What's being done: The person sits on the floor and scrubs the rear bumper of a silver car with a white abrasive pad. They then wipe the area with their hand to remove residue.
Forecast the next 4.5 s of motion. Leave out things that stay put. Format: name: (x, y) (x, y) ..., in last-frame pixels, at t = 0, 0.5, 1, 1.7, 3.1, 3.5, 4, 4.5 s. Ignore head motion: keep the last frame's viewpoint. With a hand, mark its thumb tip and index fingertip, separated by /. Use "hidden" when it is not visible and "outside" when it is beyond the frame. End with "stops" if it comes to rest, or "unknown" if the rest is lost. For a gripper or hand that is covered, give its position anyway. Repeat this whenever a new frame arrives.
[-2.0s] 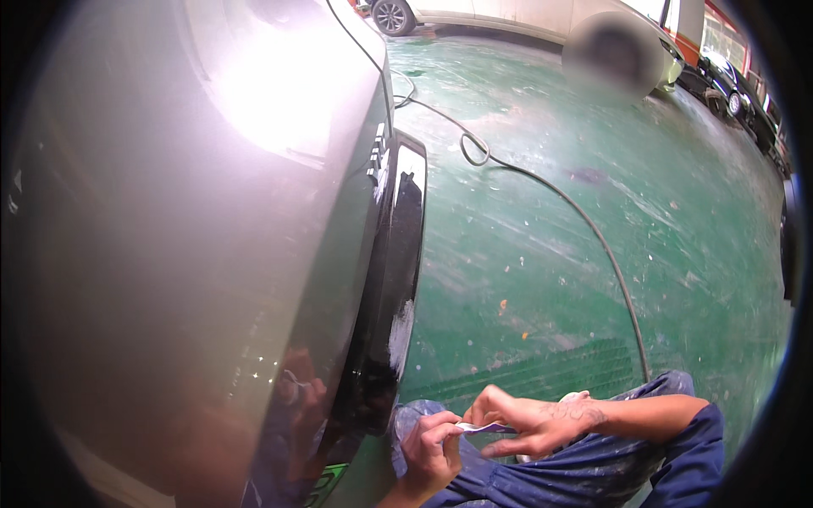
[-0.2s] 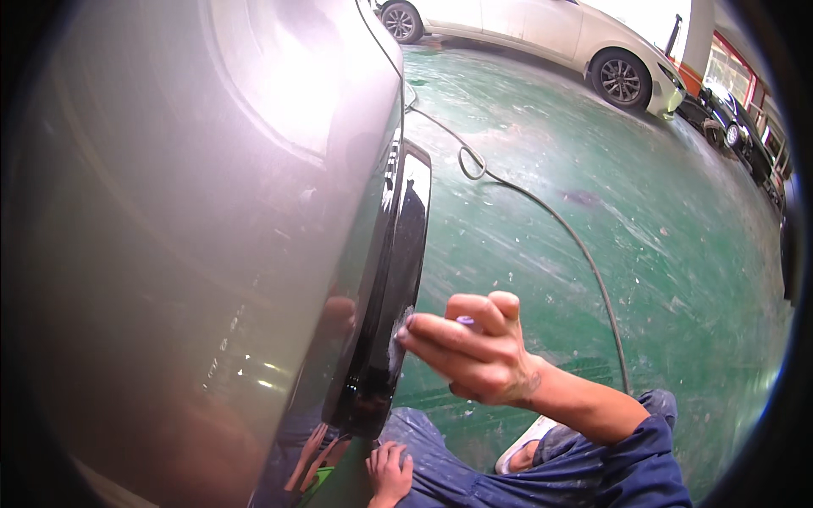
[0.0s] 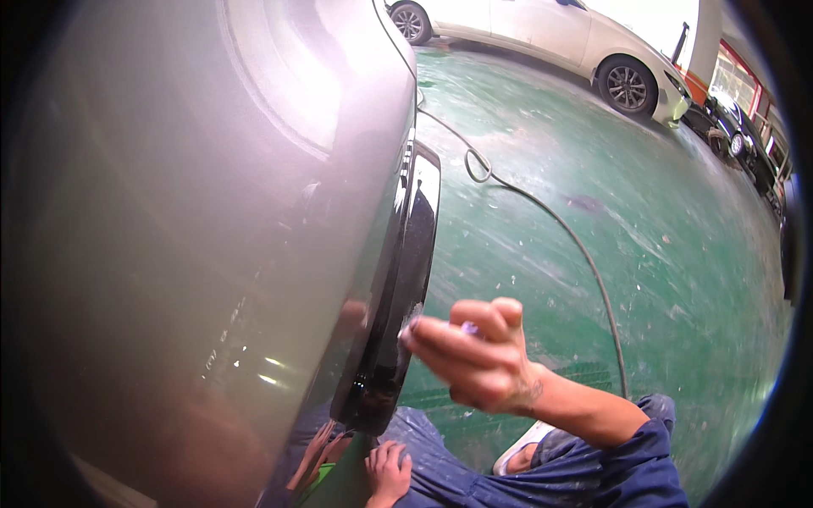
purple and white abrasive pad: (467, 329) (470, 325) (470, 328) (471, 328) (443, 355) (483, 324) (470, 324) (434, 337)
right hand: (432, 363)/(417, 340) (435, 367)/(416, 337) (434, 371)/(415, 342) (438, 380)/(413, 351) (432, 384)/(412, 360) (435, 373)/(417, 348) (434, 365)/(421, 338) (418, 373)/(405, 346)

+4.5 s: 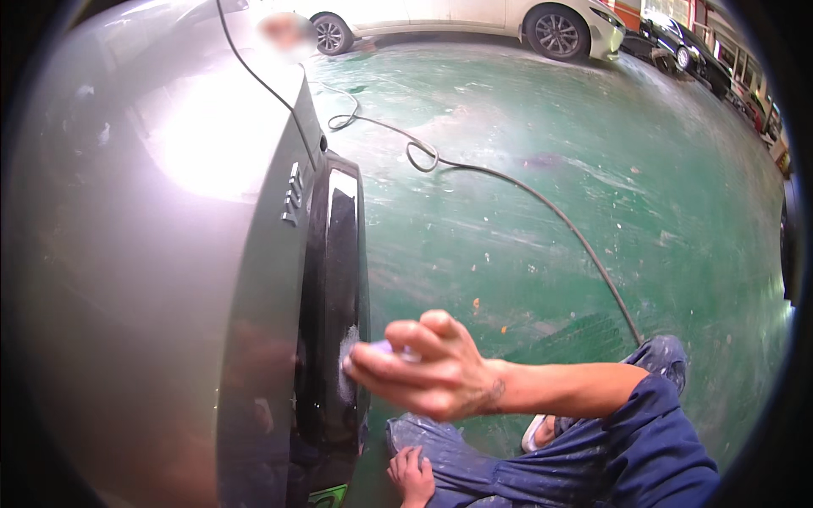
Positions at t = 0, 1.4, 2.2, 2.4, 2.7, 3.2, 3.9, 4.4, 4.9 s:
purple and white abrasive pad: (387, 349) (360, 343) (380, 358) (385, 362) (374, 380) (361, 368) (373, 362) (356, 375) (349, 365)
right hand: (384, 386)/(359, 365) (366, 399)/(361, 378) (387, 368)/(372, 340) (369, 378)/(356, 347) (360, 377)/(352, 350) (354, 404)/(352, 378) (359, 389)/(351, 368) (357, 411)/(358, 388) (357, 409)/(364, 390)

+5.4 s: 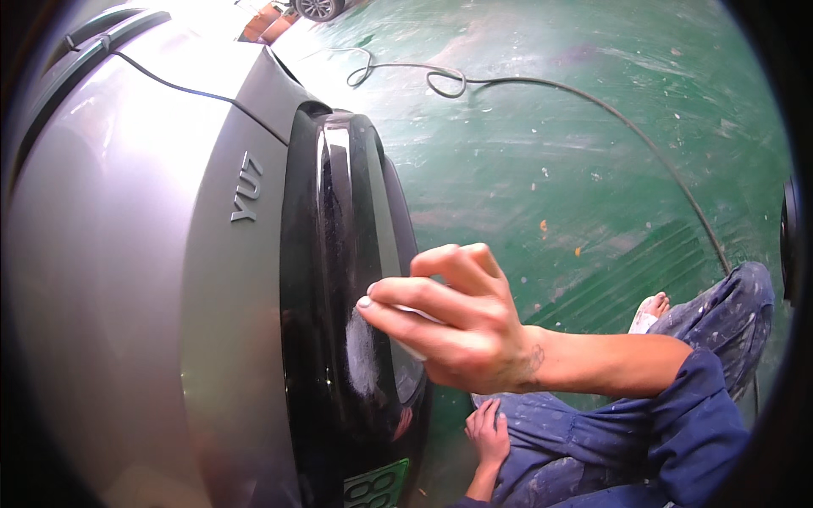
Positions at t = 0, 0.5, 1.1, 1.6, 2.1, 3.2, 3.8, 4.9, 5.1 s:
purple and white abrasive pad: (409, 330) (421, 381) (427, 399) (432, 360) (436, 313) (402, 328) (403, 321) (413, 315) (439, 312)
right hand: (407, 345)/(383, 312) (431, 387)/(345, 394) (459, 506)/(357, 449) (467, 298)/(385, 244) (445, 321)/(407, 292) (404, 367)/(386, 357) (407, 370)/(384, 354) (433, 381)/(382, 349) (432, 375)/(380, 340)

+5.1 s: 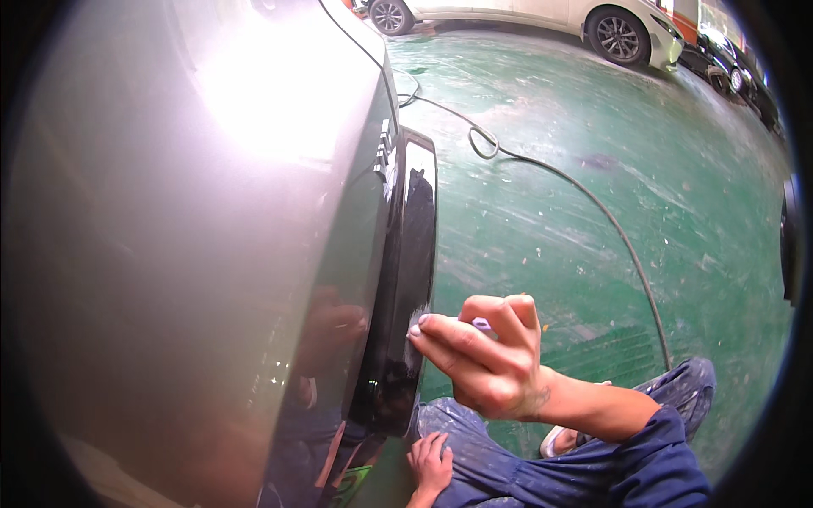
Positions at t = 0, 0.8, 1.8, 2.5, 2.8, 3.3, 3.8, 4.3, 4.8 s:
purple and white abrasive pad: (478, 325) (477, 328) (452, 344) (471, 327) (449, 331) (444, 330) (447, 325) (449, 329) (494, 306)
right hand: (448, 381)/(420, 336) (449, 371)/(423, 337) (448, 386)/(421, 350) (441, 370)/(426, 344) (441, 370)/(428, 348) (439, 375)/(424, 349) (442, 381)/(421, 350) (445, 387)/(415, 350) (459, 359)/(433, 320)

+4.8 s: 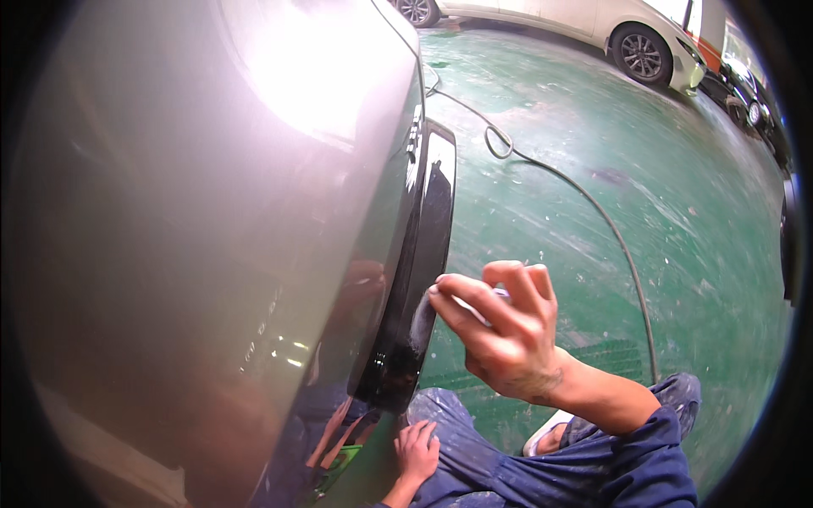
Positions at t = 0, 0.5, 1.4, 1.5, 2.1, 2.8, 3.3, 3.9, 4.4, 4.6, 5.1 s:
purple and white abrasive pad: (500, 295) (481, 332) (444, 393) (444, 388) (444, 372) hidden hidden hidden (471, 406) (470, 386) (563, 227)
left hand: (438, 440)/(435, 426) (437, 441)/(435, 427) (435, 447)/(432, 435) (435, 447)/(432, 435) (434, 467)/(431, 454) (388, 283)/(398, 208) (397, 165)/(394, 120) (422, 203)/(422, 171) (463, 416)/(443, 401) (485, 449)/(463, 439) (409, 290)/(412, 212)
right hand: (461, 343)/(442, 302) (471, 357)/(410, 327) (445, 437)/(386, 420) (445, 433)/(387, 414) (437, 434)/(380, 415) (548, 492)/(548, 466) (592, 436)/(610, 394) (585, 405)/(599, 353) (479, 415)/(476, 400) (469, 393)/(469, 383) (560, 238)/(558, 227)

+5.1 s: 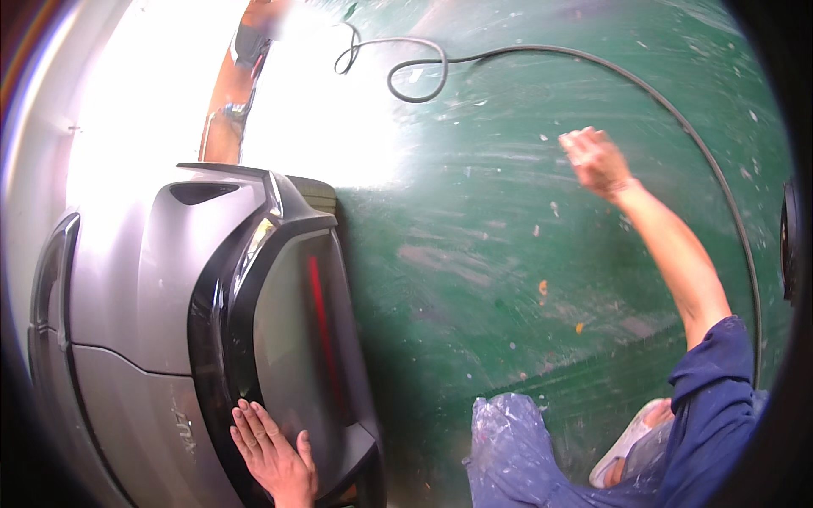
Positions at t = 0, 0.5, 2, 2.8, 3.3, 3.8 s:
purple and white abrasive pad: (565, 140) hidden (586, 208) (621, 254) (653, 247) (517, 385)
left hand: (302, 445)/(253, 415) (313, 301)/(283, 259) (294, 397)/(253, 385) outside/(446, 493) (315, 373)/(262, 365) (342, 484)/(289, 470)
right hand: (571, 161)/(560, 145) (599, 169)/(586, 148) (586, 213)/(572, 191) (637, 270)/(618, 244) (662, 259)/(652, 254) (533, 393)/(510, 382)

